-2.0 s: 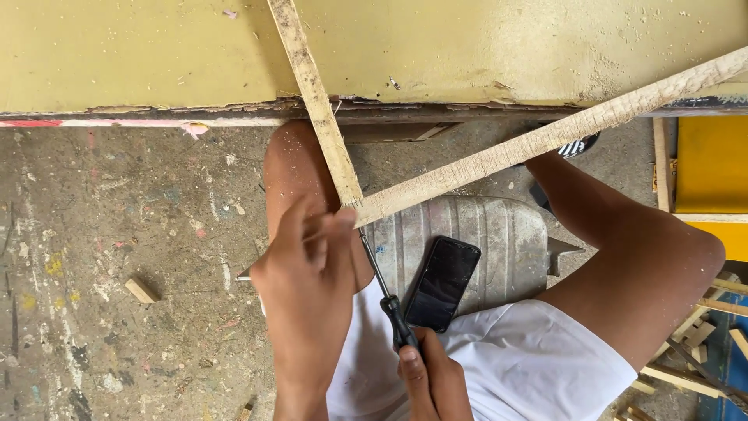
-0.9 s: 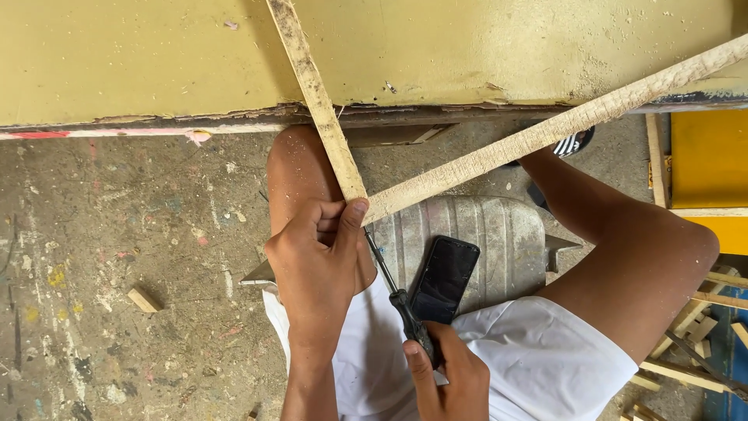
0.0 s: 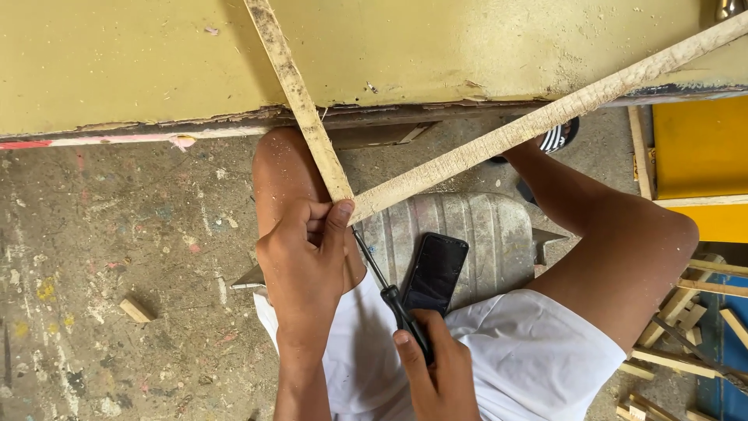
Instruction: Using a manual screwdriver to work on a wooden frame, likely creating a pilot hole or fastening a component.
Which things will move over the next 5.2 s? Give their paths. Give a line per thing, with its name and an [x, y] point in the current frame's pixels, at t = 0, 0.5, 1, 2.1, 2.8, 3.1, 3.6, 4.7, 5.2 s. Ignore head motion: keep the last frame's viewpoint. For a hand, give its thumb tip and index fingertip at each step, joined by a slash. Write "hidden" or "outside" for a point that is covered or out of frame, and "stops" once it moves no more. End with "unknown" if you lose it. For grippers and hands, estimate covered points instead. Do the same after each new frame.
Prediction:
left hand: [347, 206]/[334, 226] [351, 210]/[342, 227] [347, 210]/[337, 225] [350, 206]/[339, 233] [351, 211]/[336, 240] [352, 211]/[335, 240] [351, 210]/[340, 233] [370, 163]/[329, 215] [345, 180]/[331, 219]
right hand: [402, 336]/[400, 325] [374, 338]/[396, 369] [403, 336]/[410, 316] [413, 306]/[410, 338] [411, 337]/[409, 322] [412, 334]/[410, 323] [394, 332]/[383, 328] [412, 334]/[397, 333] [413, 321]/[421, 366]

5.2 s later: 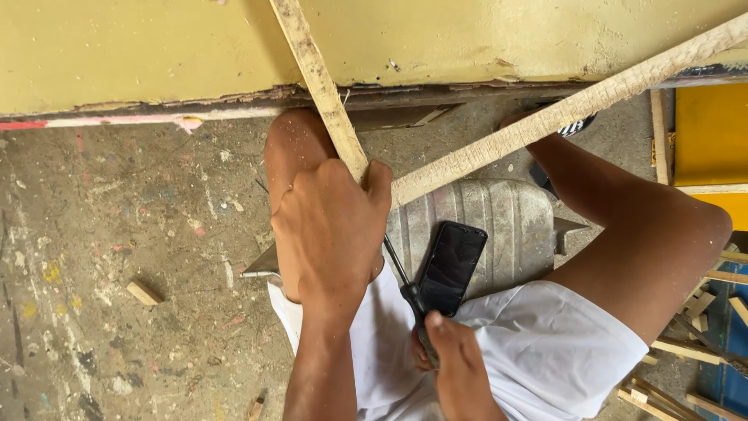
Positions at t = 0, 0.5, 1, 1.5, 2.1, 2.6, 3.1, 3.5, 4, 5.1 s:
black-handled screwdriver: [410, 292] [414, 295] [407, 293] [416, 289] [408, 293] [414, 295] [405, 294] [413, 290] [435, 292] [417, 299]
left hand: [365, 164]/[349, 205] [374, 164]/[358, 204] [371, 159]/[353, 205] [379, 166]/[358, 214] [373, 167]/[359, 205] [373, 169]/[357, 205] [370, 166]/[353, 202] [374, 166]/[347, 216] [377, 175]/[362, 224] [380, 177]/[362, 225]
right hand: [431, 312]/[440, 357] [436, 310]/[419, 337] [423, 328]/[438, 352] [449, 304]/[421, 333] [429, 316]/[416, 351] [417, 315]/[425, 333] [417, 312]/[409, 337] [433, 292]/[425, 327] [443, 333]/[456, 305] [430, 344]/[447, 358]

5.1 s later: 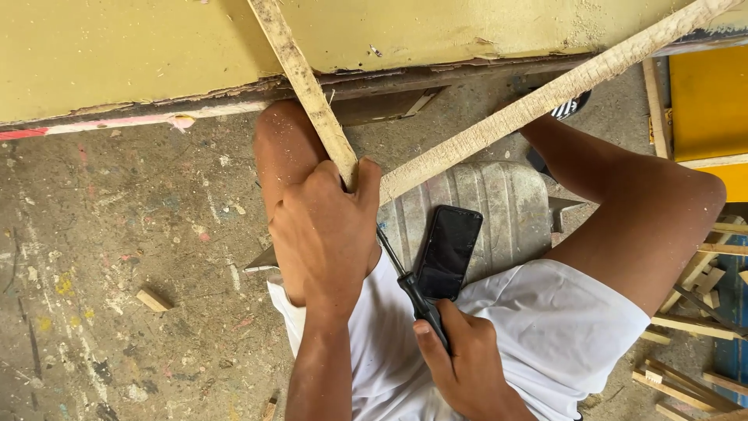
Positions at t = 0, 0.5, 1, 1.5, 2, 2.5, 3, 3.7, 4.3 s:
black-handled screwdriver: [408, 283] [401, 288] [416, 284] [410, 287] [405, 293] [405, 290] [416, 282] [407, 271] [408, 259]
left hand: [358, 163]/[346, 212] [361, 164]/[344, 218] [371, 209]/[363, 246] [397, 261]/[409, 257] [393, 266]/[407, 261] [391, 261]/[404, 256] [403, 258]/[406, 253] [399, 245]/[413, 260] [402, 254]/[425, 239]
right hand: [422, 325]/[441, 339] [428, 304]/[435, 356] [427, 329]/[436, 316] [418, 351]/[429, 312] [413, 364]/[420, 326] [416, 351]/[421, 312] [438, 335]/[438, 326] [432, 308]/[435, 339] [433, 279]/[437, 324]

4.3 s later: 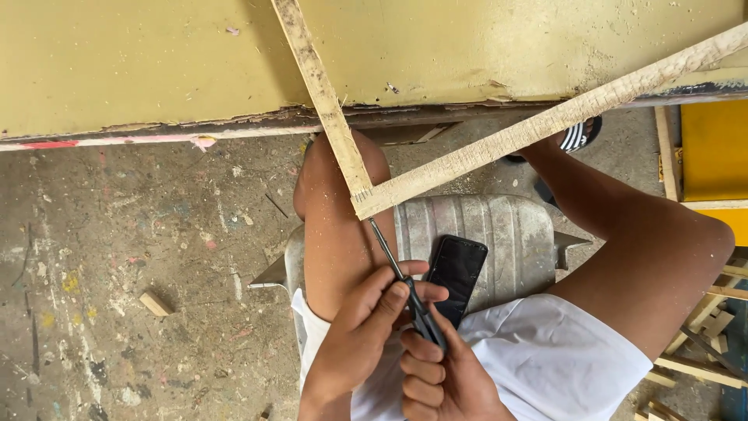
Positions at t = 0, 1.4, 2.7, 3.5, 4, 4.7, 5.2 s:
black-handled screwdriver: [408, 288] [440, 269] [431, 269] stops
black smartphone: [452, 282] [456, 275] [467, 295] [459, 290] stops
left hand: [402, 283]/[426, 269] [451, 279]/[443, 262] [436, 279]/[441, 268] [434, 263]/[433, 258] [436, 256]/[434, 257] stops
right hand: [431, 308]/[432, 354] [474, 296]/[482, 286] [498, 280]/[474, 273] [455, 315]/[466, 267] [461, 321]/[470, 265] [469, 302]/[472, 262] [470, 297]/[467, 268]

